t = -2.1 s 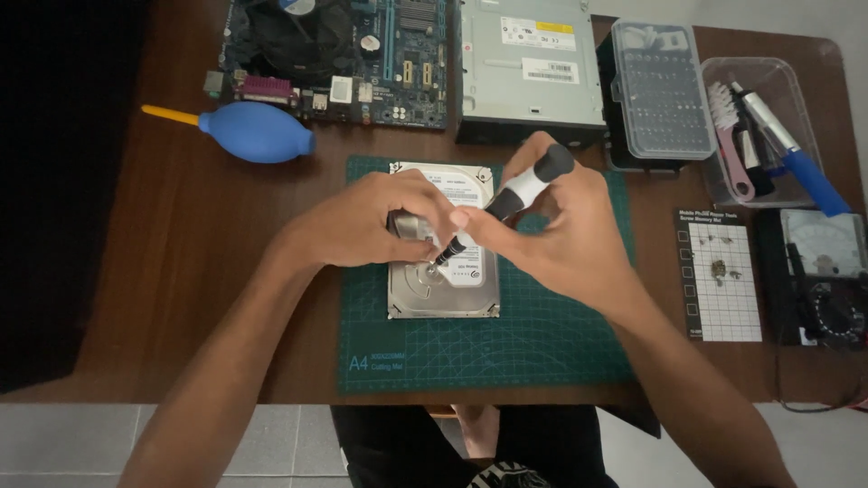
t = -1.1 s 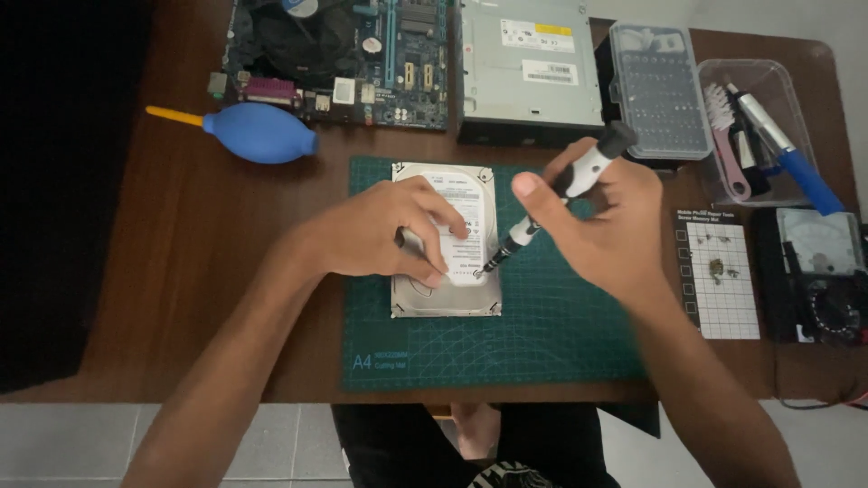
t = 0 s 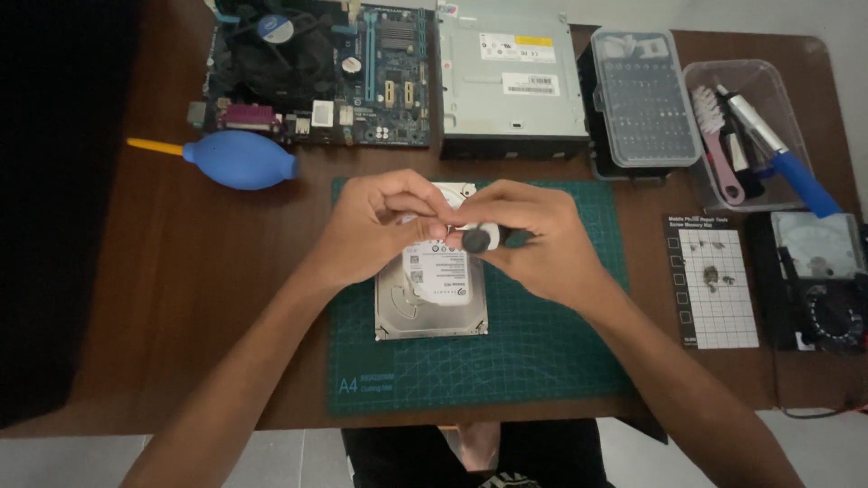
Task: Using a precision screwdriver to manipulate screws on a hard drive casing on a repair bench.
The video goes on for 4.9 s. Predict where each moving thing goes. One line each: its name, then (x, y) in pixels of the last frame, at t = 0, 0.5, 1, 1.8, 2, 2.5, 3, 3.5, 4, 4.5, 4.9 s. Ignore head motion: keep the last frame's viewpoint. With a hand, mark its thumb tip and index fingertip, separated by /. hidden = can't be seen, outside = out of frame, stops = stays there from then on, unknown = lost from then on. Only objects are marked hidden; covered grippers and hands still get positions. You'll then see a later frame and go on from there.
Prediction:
black and white precision screwdriver: (488, 237) (653, 198) (684, 215) (703, 224) (699, 222) (714, 226) (539, 181) (484, 185) (478, 183) (479, 171) (464, 161)
left hand: (456, 230)/(454, 211) (456, 219)/(443, 238) (457, 221)/(444, 240) (369, 186)/(402, 225) (349, 184)/(396, 225) (341, 183)/(393, 224) (342, 185)/(395, 219) (347, 192)/(393, 226) (348, 193)/(394, 230) stops
right hand: (451, 234)/(441, 217) (598, 212)/(603, 215) (663, 241)/(685, 245) (697, 242)/(719, 260) (695, 241)/(721, 259) (698, 257)/(715, 258) (493, 200)/(501, 200) (472, 200)/(466, 180) (475, 194)/(464, 186) (456, 200)/(462, 177) (473, 189)/(468, 188)

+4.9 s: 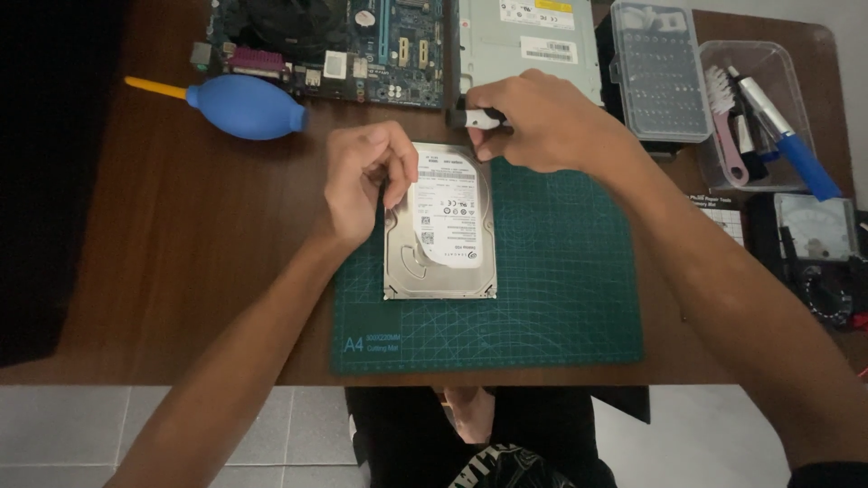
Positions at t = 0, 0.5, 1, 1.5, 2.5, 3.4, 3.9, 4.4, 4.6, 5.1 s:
black and white precision screwdriver: (486, 119) (480, 122) (486, 111) (489, 135) (548, 116) (543, 111) (546, 104) (523, 115) stops
small metal screw: hidden hidden hidden hidden hidden (498, 138) (498, 141) (484, 155) stops
left hand: (382, 135)/(418, 180) (385, 134)/(417, 181) (389, 140)/(416, 184) (393, 138)/(418, 184) (446, 156)/(435, 159) (487, 143)/(496, 138) (478, 141)/(483, 142) (457, 109)/(456, 104) (446, 91)/(447, 89) (369, 38)/(376, 29)
right hand: (492, 149)/(487, 147) (487, 153)/(489, 146) (479, 153)/(484, 148) (476, 153)/(484, 138) (499, 143)/(503, 140) (500, 140)/(499, 135) (494, 138)/(512, 128) (489, 148)/(501, 138) stops

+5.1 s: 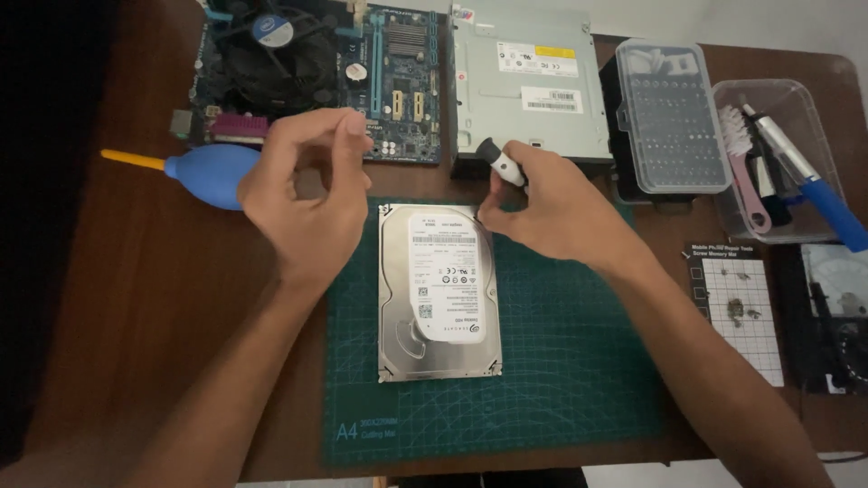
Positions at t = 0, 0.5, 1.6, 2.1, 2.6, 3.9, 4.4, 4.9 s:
black and white precision screwdriver: (514, 174) (515, 169) (584, 151) (566, 158) (556, 175) (585, 140) (578, 151) (576, 152)
left hand: (349, 120)/(355, 112) (372, 127)/(376, 126) (459, 266)/(465, 204) (459, 267)/(466, 205) (463, 226)/(470, 199) (478, 235)/(479, 218) stops
right hand: (483, 214)/(497, 197) (474, 218)/(496, 197) (547, 163)/(553, 168) (538, 175)/(565, 213) (507, 169)/(557, 186) (555, 123)/(561, 141) (541, 135)/(548, 154) (538, 139)/(550, 151)

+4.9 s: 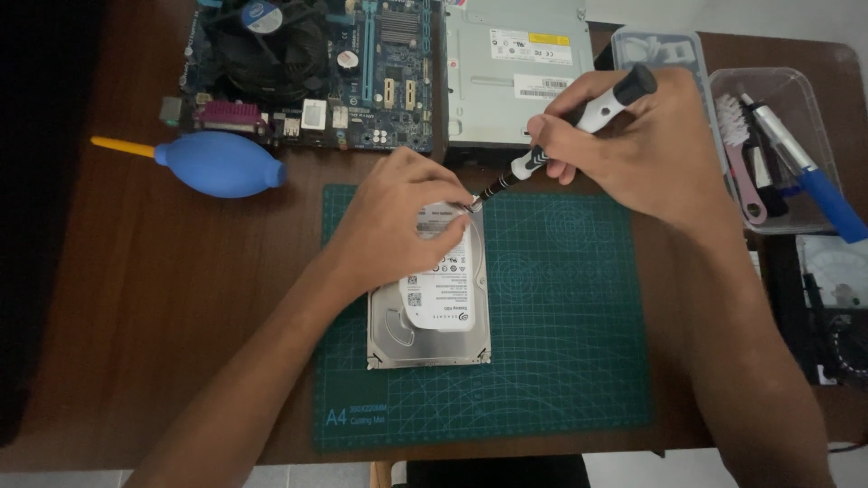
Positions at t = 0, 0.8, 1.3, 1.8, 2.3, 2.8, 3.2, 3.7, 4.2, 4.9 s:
black and white precision screwdriver: (566, 138) (559, 142) (539, 147) (551, 124) (548, 129) (545, 138) (539, 144) (541, 139) stops
left hand: (465, 221)/(473, 206) (475, 188)/(497, 180) (500, 198)/(500, 193) (453, 188)/(468, 184) (466, 199)/(472, 198) (464, 199)/(476, 202) (460, 195)/(478, 205) (462, 199)/(479, 205) (463, 193)/(478, 203) (498, 189)/(508, 167)
right hand: (527, 125)/(540, 137) (524, 130)/(538, 139) (505, 169)/(520, 152) (521, 137)/(526, 124) (521, 145)/(527, 127) (515, 153)/(523, 135) (514, 157)/(521, 130) (516, 152)/(521, 121) (512, 146)/(524, 118) (540, 167)/(529, 131)

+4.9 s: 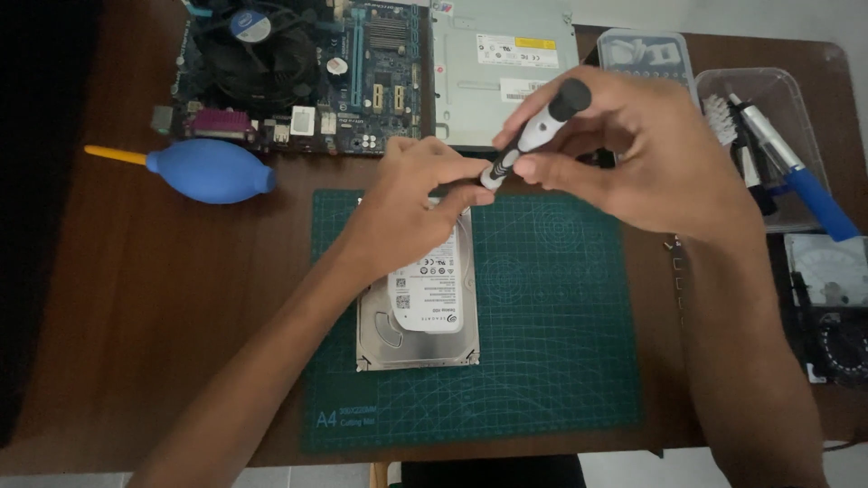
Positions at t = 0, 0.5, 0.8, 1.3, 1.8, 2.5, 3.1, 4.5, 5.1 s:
black and white precision screwdriver: (522, 145) (501, 131) (504, 147) (506, 153) (523, 162) (513, 159) (497, 143) (715, 104) (748, 238)
left hand: (483, 193)/(494, 171) (490, 186)/(495, 176) (475, 185)/(489, 201) (499, 191)/(490, 193) (498, 197)/(487, 180) (491, 186)/(511, 179) (494, 171)/(517, 134) (426, 151)/(452, 168) (383, 137)/(348, 204)
right hand: (517, 172)/(506, 137) (509, 188)/(518, 91) (492, 179)/(482, 146) (502, 180)/(476, 121) (467, 158)/(544, 161) (486, 196)/(495, 168) (478, 180)/(444, 110) (779, 59)/(706, 55) (730, 250)/(729, 234)

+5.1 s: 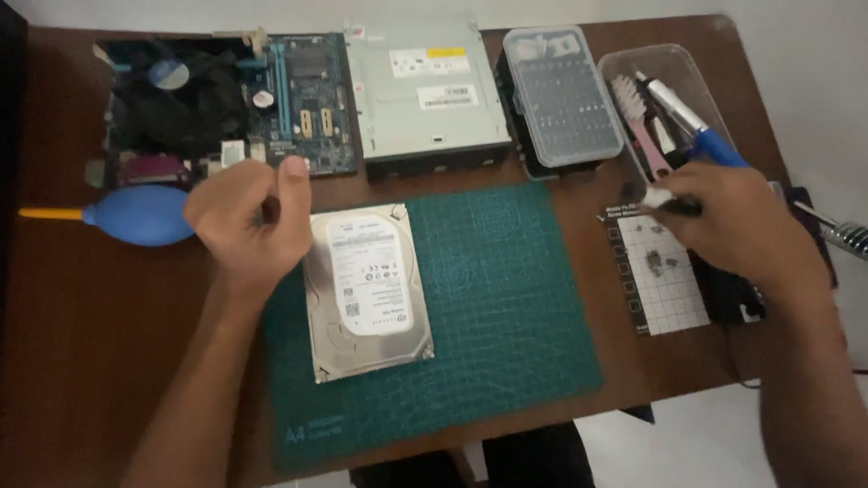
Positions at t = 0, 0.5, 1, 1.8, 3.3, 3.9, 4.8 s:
black and white precision screwdriver: (663, 201) (651, 219) (634, 242) (656, 234) (424, 166) (433, 161) (442, 155)
left hand: (292, 160)/(272, 226) (286, 154)/(272, 223) (278, 152)/(264, 225) (307, 162)/(306, 192) (293, 218)/(299, 221) (287, 217)/(305, 224) (289, 216)/(303, 236)
right hand: (649, 214)/(647, 200) (666, 228)/(642, 217) (635, 260)/(639, 260) (623, 258)/(638, 252) (372, 167)/(361, 180) (380, 164)/(371, 175) (389, 163)/(376, 170)

